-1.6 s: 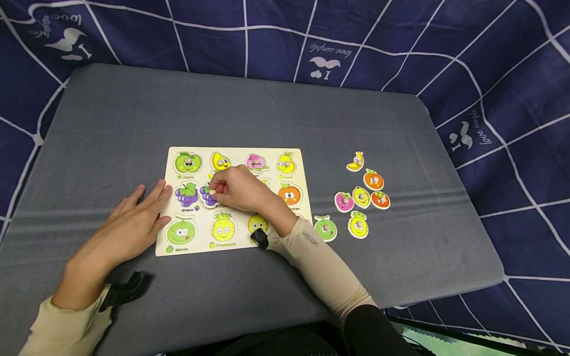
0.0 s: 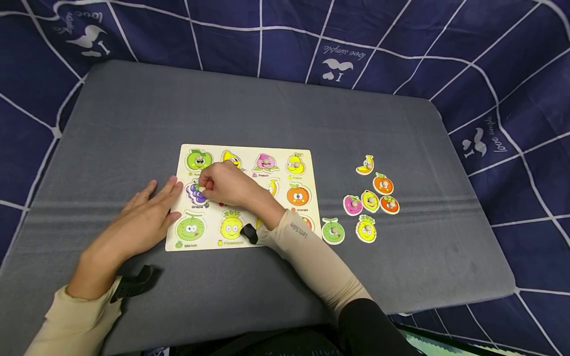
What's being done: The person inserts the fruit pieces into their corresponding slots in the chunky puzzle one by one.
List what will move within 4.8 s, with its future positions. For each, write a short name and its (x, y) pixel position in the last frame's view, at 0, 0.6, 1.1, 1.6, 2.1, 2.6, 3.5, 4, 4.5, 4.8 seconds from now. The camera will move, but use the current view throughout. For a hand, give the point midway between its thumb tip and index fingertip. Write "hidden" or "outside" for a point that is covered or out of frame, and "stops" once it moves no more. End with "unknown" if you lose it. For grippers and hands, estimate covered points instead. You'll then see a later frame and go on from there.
right hand: (196, 192) (192, 191) (192, 189) (198, 189) (216, 184) (232, 183) (254, 184) (270, 186) (285, 187) (291, 189)

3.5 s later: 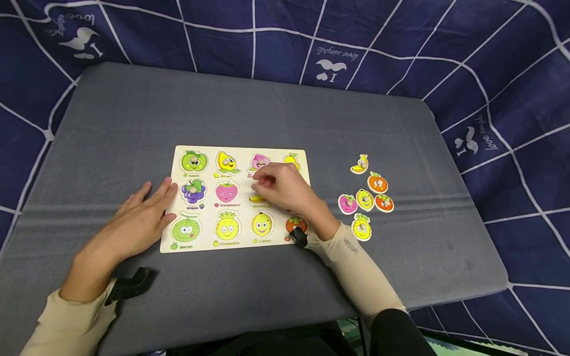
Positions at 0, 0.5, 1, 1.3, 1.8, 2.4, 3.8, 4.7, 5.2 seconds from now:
right hand: (249, 185) (265, 186) (280, 187) (285, 189) (300, 190) (316, 193) (345, 200) (348, 205) (348, 205)

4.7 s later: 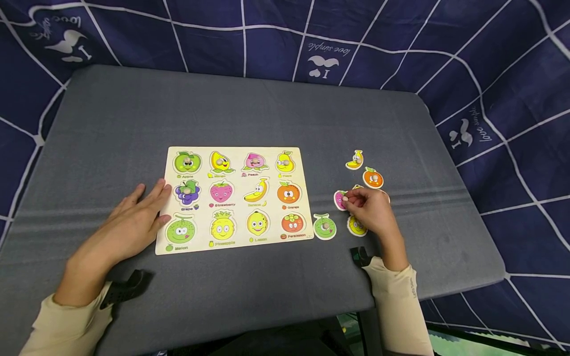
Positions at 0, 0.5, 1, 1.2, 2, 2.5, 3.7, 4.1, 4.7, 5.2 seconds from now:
pink strawberry puzzle piece: (343, 200) (343, 200) (341, 198) (338, 197) (324, 195) (315, 195) (294, 195) (287, 195) (278, 194) (267, 193)
right hand: (344, 202) (344, 202) (342, 200) (340, 199) (325, 197) (317, 197) (296, 195) (289, 195) (279, 194) (268, 194)

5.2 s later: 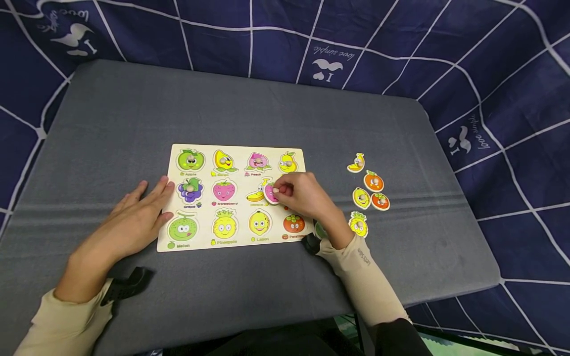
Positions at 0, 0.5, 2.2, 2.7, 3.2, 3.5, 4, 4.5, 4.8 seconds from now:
pink strawberry puzzle piece: (273, 193) (266, 193) (242, 192) (234, 192) (228, 193) (225, 193) stops
right hand: (271, 194) (264, 194) (241, 192) (233, 193) (226, 193) (223, 192) (219, 191) stops

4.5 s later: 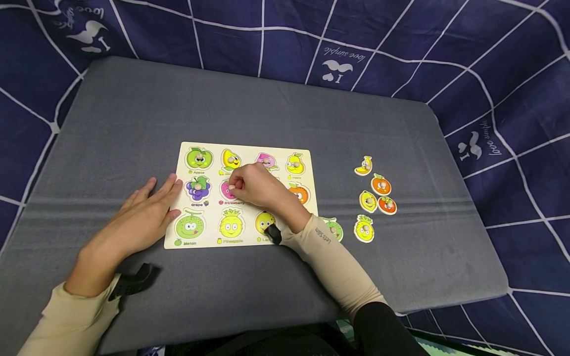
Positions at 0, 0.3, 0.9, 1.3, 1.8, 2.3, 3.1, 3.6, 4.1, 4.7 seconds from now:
right hand: (226, 189) (226, 189) (231, 186) (243, 182) (260, 178) (271, 175) (294, 170) (307, 166) (319, 164) (335, 162)

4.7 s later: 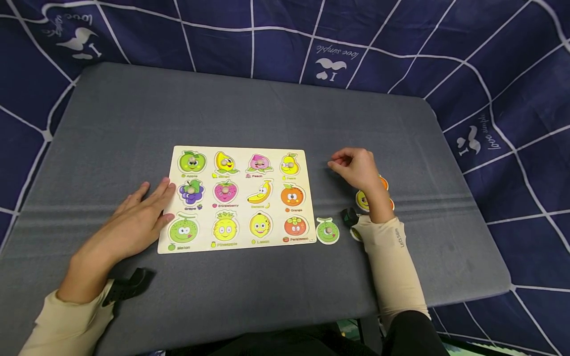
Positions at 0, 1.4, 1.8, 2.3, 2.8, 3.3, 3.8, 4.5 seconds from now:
yellow banana puzzle piece: (360, 165) (360, 165) (360, 165) (360, 165) (361, 164) (358, 162) (351, 165) (339, 169)
right hand: (329, 161) (363, 161) (365, 164) (364, 167) (365, 166) (363, 165) (355, 166) (344, 170)

